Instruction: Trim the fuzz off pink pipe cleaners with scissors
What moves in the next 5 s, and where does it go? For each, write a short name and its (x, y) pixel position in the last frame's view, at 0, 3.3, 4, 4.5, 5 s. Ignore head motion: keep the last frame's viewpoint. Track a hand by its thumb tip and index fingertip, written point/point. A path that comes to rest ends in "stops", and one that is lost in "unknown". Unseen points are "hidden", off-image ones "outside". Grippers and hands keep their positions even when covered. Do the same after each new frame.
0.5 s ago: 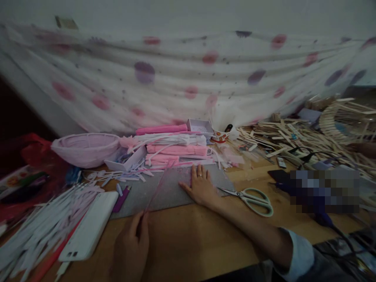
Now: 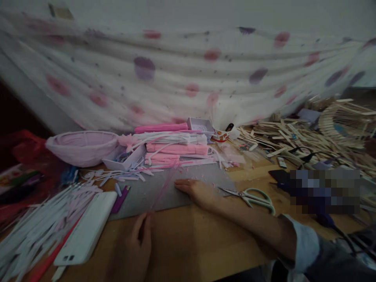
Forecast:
bunch of trimmed pink pipe cleaners: (160, 193) (174, 189) (173, 191) (166, 195) (171, 190)
left hand: (147, 217)/(149, 214) (161, 214)/(159, 212) (158, 217)/(158, 214) (154, 219)/(152, 218) (157, 217)/(155, 213)
right hand: (184, 190)/(173, 188) (283, 216)/(292, 220) (197, 195)/(201, 194) (232, 197)/(232, 197) (256, 200)/(260, 199)

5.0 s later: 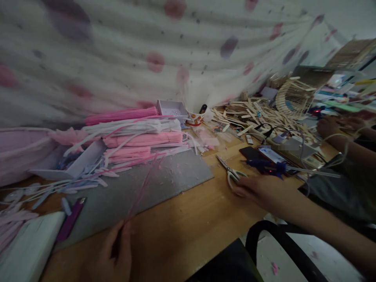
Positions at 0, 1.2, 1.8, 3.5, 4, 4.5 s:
left hand: (125, 228)/(123, 223) (121, 231)/(123, 225) (121, 233)/(123, 224) (126, 225)/(124, 214) (122, 225)/(126, 210) (122, 224)/(125, 214)
right hand: (229, 182)/(232, 180) (191, 160)/(191, 155) (180, 172)/(179, 166) (165, 168)/(164, 163) unknown

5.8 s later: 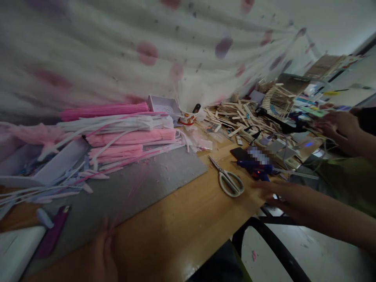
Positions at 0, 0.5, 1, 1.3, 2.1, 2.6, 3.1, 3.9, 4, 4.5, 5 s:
bunch of trimmed pink pipe cleaners: (130, 196) (116, 198) (99, 200) (85, 202) (97, 201) (100, 204) (103, 207) (108, 205) (107, 204) (100, 206) (164, 192)
right hand: (259, 199)/(246, 193) (187, 214)/(178, 195) (173, 188)/(173, 189) (129, 176)/(130, 170) (129, 186)/(128, 178) (242, 190)/(250, 198) (211, 187)/(211, 178) (190, 176)/(199, 168) (190, 176)/(198, 168) (186, 180)/(194, 172) (179, 186)/(169, 177)

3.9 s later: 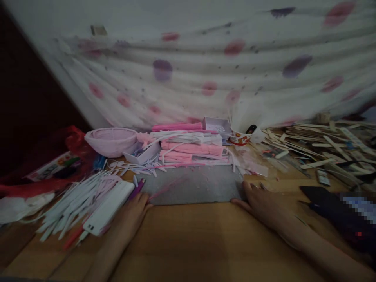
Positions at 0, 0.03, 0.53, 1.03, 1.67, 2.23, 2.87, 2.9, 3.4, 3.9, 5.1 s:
bunch of trimmed pink pipe cleaners: (163, 190) (162, 189) (159, 189) (203, 197) (199, 182) (199, 180) (199, 176) (200, 176) (201, 173) (196, 175) (203, 177)
left hand: (149, 203)/(148, 205) (148, 203)/(148, 205) (143, 199)/(145, 200) (199, 197)/(198, 200) (189, 181)/(187, 180) (189, 182)/(190, 180) (186, 181)/(190, 182) (186, 180)/(190, 181) (165, 177)/(170, 175) (149, 164)/(151, 163) (139, 178)/(139, 174)
right hand: (232, 195)/(244, 192) (232, 195)/(244, 192) (226, 198)/(238, 194) (217, 196)/(210, 185) (216, 182)/(214, 185) (213, 182)/(212, 184) (218, 185)/(211, 182) (220, 185)/(211, 182) (228, 174)/(222, 173) (226, 178)/(218, 176) (225, 186)/(217, 184)

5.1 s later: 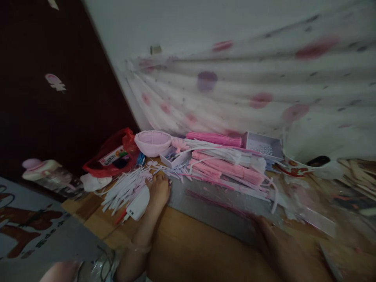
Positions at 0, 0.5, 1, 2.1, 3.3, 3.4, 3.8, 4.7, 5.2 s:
purple lighter: hidden (182, 172) (249, 169) (248, 159) (235, 154) (233, 153) (223, 149) (199, 140) (196, 140)
single trimmed pink pipe cleaner: hidden hidden (301, 158) (264, 153) (257, 152) (255, 152) (252, 150) (237, 152) (236, 153)
left hand: (169, 184)/(169, 180) (191, 173)/(189, 169) (248, 147)/(253, 178) (248, 149)/(245, 171) (236, 143)/(234, 165) (234, 142)/(232, 164) (222, 137)/(223, 158) (196, 131)/(202, 148) (193, 130)/(199, 148)
right hand: (259, 228)/(249, 219) (294, 207)/(291, 201) (375, 177)/(358, 168) (295, 165)/(298, 162) (291, 171)/(293, 168) (291, 170)/(294, 169) (288, 171)/(291, 168) (278, 177)/(281, 173) (274, 180)/(278, 175)

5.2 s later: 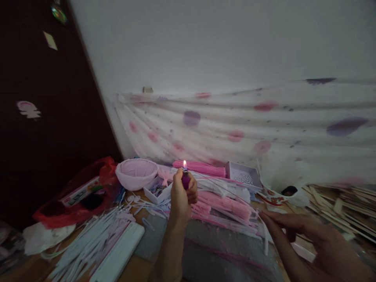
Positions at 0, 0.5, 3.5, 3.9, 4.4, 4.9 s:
purple lighter: (186, 179) (186, 179) (208, 221) (170, 189) (216, 205) (254, 274)
single trimmed pink pipe cleaner: (223, 190) (226, 192) (256, 246) (258, 248) (313, 217) (289, 221)
left hand: (182, 166)/(188, 187) (182, 168)/(189, 187) (248, 224)/(241, 230) (192, 184)/(196, 178) (248, 211)/(247, 220) (303, 279)/(288, 261)

